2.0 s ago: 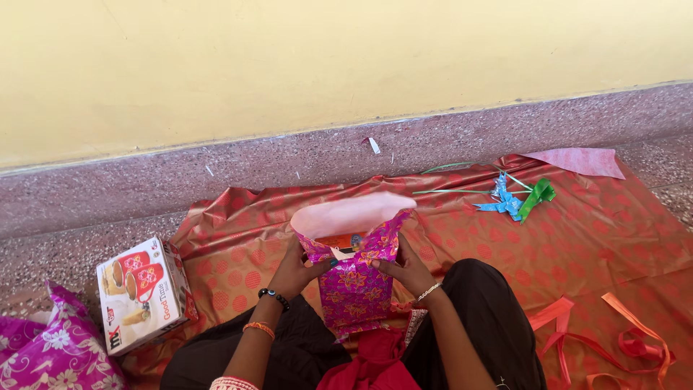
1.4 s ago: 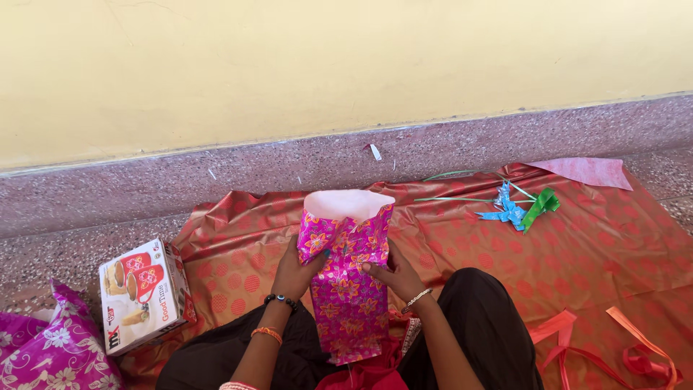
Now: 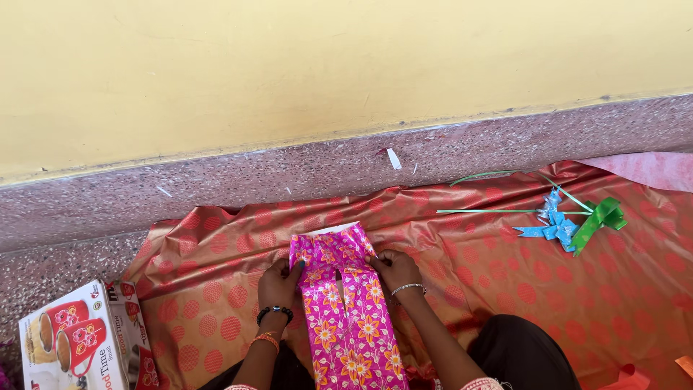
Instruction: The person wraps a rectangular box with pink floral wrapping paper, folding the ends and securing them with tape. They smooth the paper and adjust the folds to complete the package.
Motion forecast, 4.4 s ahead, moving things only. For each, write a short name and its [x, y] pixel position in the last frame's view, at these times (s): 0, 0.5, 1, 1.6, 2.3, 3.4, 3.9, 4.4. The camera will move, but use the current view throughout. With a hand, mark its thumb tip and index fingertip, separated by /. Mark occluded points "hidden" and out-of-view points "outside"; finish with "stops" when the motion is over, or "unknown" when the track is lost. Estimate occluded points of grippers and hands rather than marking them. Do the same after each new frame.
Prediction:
box wrapped in pink floral paper: [346, 323] [348, 326] [351, 302] [359, 343] [361, 357] [359, 319] [352, 331] [353, 335]
left hand: [302, 264]/[296, 269] [298, 286]/[297, 279] [303, 301]/[281, 268] [315, 306]/[296, 265] [297, 305]/[291, 267] [321, 318]/[293, 276] [311, 309]/[307, 289] [318, 345]/[300, 307]
right hand: [368, 261]/[377, 267] [379, 267]/[371, 262] [403, 271]/[403, 263] [392, 324]/[435, 250] [411, 285]/[420, 272] [393, 305]/[401, 251] [389, 309]/[385, 266] [389, 303]/[393, 273]

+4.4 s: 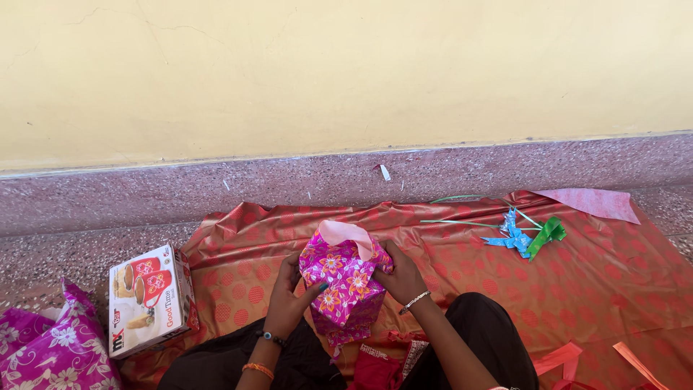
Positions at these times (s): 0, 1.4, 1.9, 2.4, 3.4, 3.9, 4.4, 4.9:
left hand: [322, 281]/[310, 258] [342, 312]/[314, 265] [329, 316]/[317, 259] [321, 311]/[309, 259] [325, 289]/[298, 245] [325, 279]/[294, 243] [331, 279]/[292, 240] [335, 281]/[301, 249]
right hand: [372, 270]/[376, 250] [360, 259]/[351, 249] [348, 253]/[342, 248] [382, 279]/[398, 213] [375, 251]/[372, 241] [369, 231]/[372, 224] [330, 282]/[332, 247] [323, 252]/[320, 250]

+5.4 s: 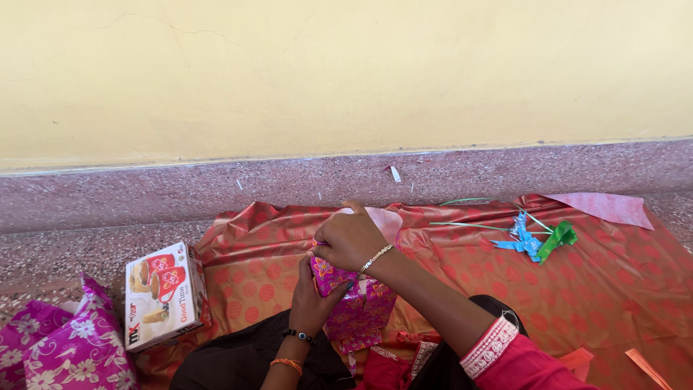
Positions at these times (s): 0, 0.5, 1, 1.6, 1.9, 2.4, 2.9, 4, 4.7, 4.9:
box wrapped in pink floral paper: [357, 298] [355, 286] [358, 284] [353, 286] [353, 288] [352, 288] [357, 289] [352, 288] [354, 275] [347, 266]
left hand: [347, 282]/[317, 255] [334, 273]/[323, 261] [335, 287]/[308, 253] [326, 288]/[304, 259] [320, 285]/[301, 272] [316, 276]/[309, 279] [322, 282]/[313, 276] [321, 273]/[310, 274] [347, 295]/[319, 258] [345, 283]/[321, 238]
right hand: [316, 252]/[326, 250] [365, 214]/[363, 197] [383, 282]/[400, 236] [369, 269]/[387, 245] [377, 279]/[397, 248] [381, 268]/[401, 245] [376, 243]/[386, 236] [374, 263]/[383, 237] [384, 248]/[397, 230] [400, 239]/[428, 208]

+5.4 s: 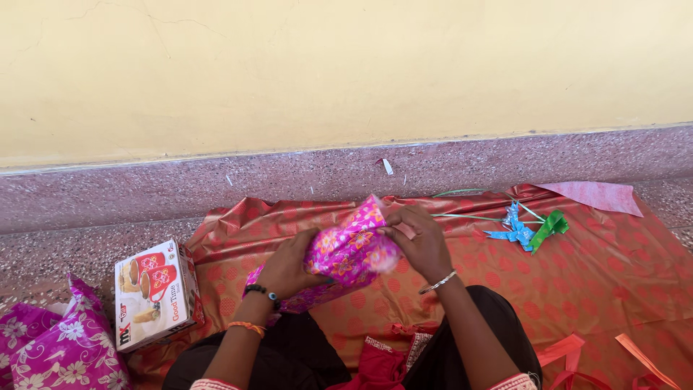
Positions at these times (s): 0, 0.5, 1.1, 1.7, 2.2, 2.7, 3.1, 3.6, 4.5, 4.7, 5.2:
box wrapped in pink floral paper: [334, 262] [324, 273] [307, 269] [316, 282] [311, 274] [312, 272] [311, 267] stops
left hand: [330, 281]/[318, 228] [318, 289]/[321, 235] [348, 281]/[360, 274] [309, 325]/[288, 311] [321, 339]/[298, 334] [309, 327]/[299, 327] [308, 327]/[307, 319] [315, 330]/[312, 313] [316, 317]/[288, 321] [315, 320]/[286, 320] [288, 309]/[273, 297]
right hand: [380, 232]/[389, 225] [365, 264]/[362, 217] [364, 311]/[358, 287] [370, 308]/[364, 305] [371, 316]/[374, 304] [369, 302]/[371, 289] [368, 303]/[358, 295] [361, 309]/[349, 295] [350, 321]/[358, 296] [354, 324]/[357, 298] [358, 288]/[367, 270]

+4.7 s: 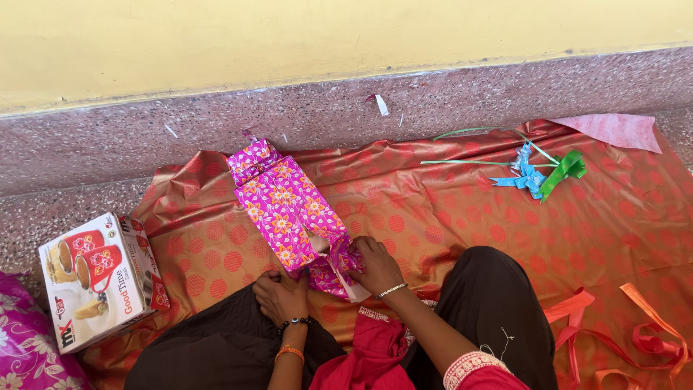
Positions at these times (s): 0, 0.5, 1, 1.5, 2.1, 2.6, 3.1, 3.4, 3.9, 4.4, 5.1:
box wrapped in pink floral paper: [295, 217] [293, 215] [326, 246] [313, 233] [310, 220] [306, 217] [308, 219] [312, 223] [317, 215] stops
left hand: [307, 273]/[274, 276] [276, 265]/[257, 252] [288, 275]/[275, 260] [263, 185]/[259, 176] [261, 183]/[253, 169] [248, 173]/[250, 171] [250, 181]/[242, 178] [251, 182]/[248, 173] [265, 187]/[236, 163] [253, 189]/[225, 160] [253, 189]/[226, 159]
right hand: [350, 277]/[353, 250] [354, 239]/[362, 218] [364, 236]/[369, 216] [297, 221]/[305, 181] [298, 218]/[306, 178] [297, 218]/[305, 180] [298, 218]/[306, 180] [292, 179]/[295, 161] [302, 162]/[305, 163] [309, 159]/[310, 160] [310, 160]/[311, 160]

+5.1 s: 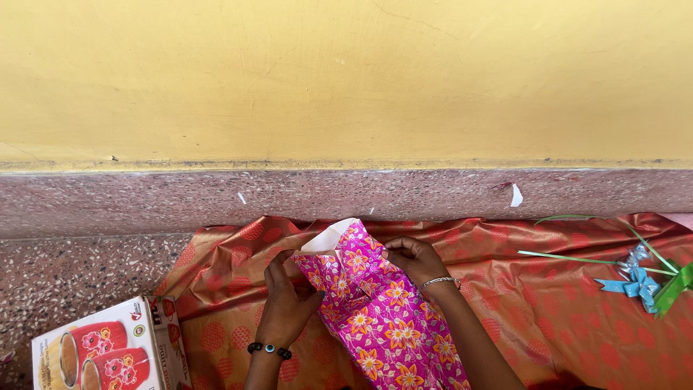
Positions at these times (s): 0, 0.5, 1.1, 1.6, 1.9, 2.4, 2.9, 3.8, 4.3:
box wrapped in pink floral paper: [390, 327] [390, 328] [387, 328] [388, 330] [388, 330] [388, 329] [387, 330] [394, 334] [405, 335]
left hand: [320, 294]/[287, 249] [323, 294]/[289, 247] [321, 298]/[317, 290] [333, 296]/[333, 288] [336, 297]/[327, 292] [327, 300]/[321, 295] [329, 299]/[322, 296] [328, 317]/[317, 318] [324, 312]/[311, 319]
right hand: [385, 254]/[383, 251] [385, 256]/[383, 250] [377, 277]/[367, 267] [372, 281]/[361, 271] [373, 276]/[368, 265] [383, 263]/[380, 256] [381, 268]/[377, 260] [387, 276]/[382, 263] [465, 298]/[452, 280]

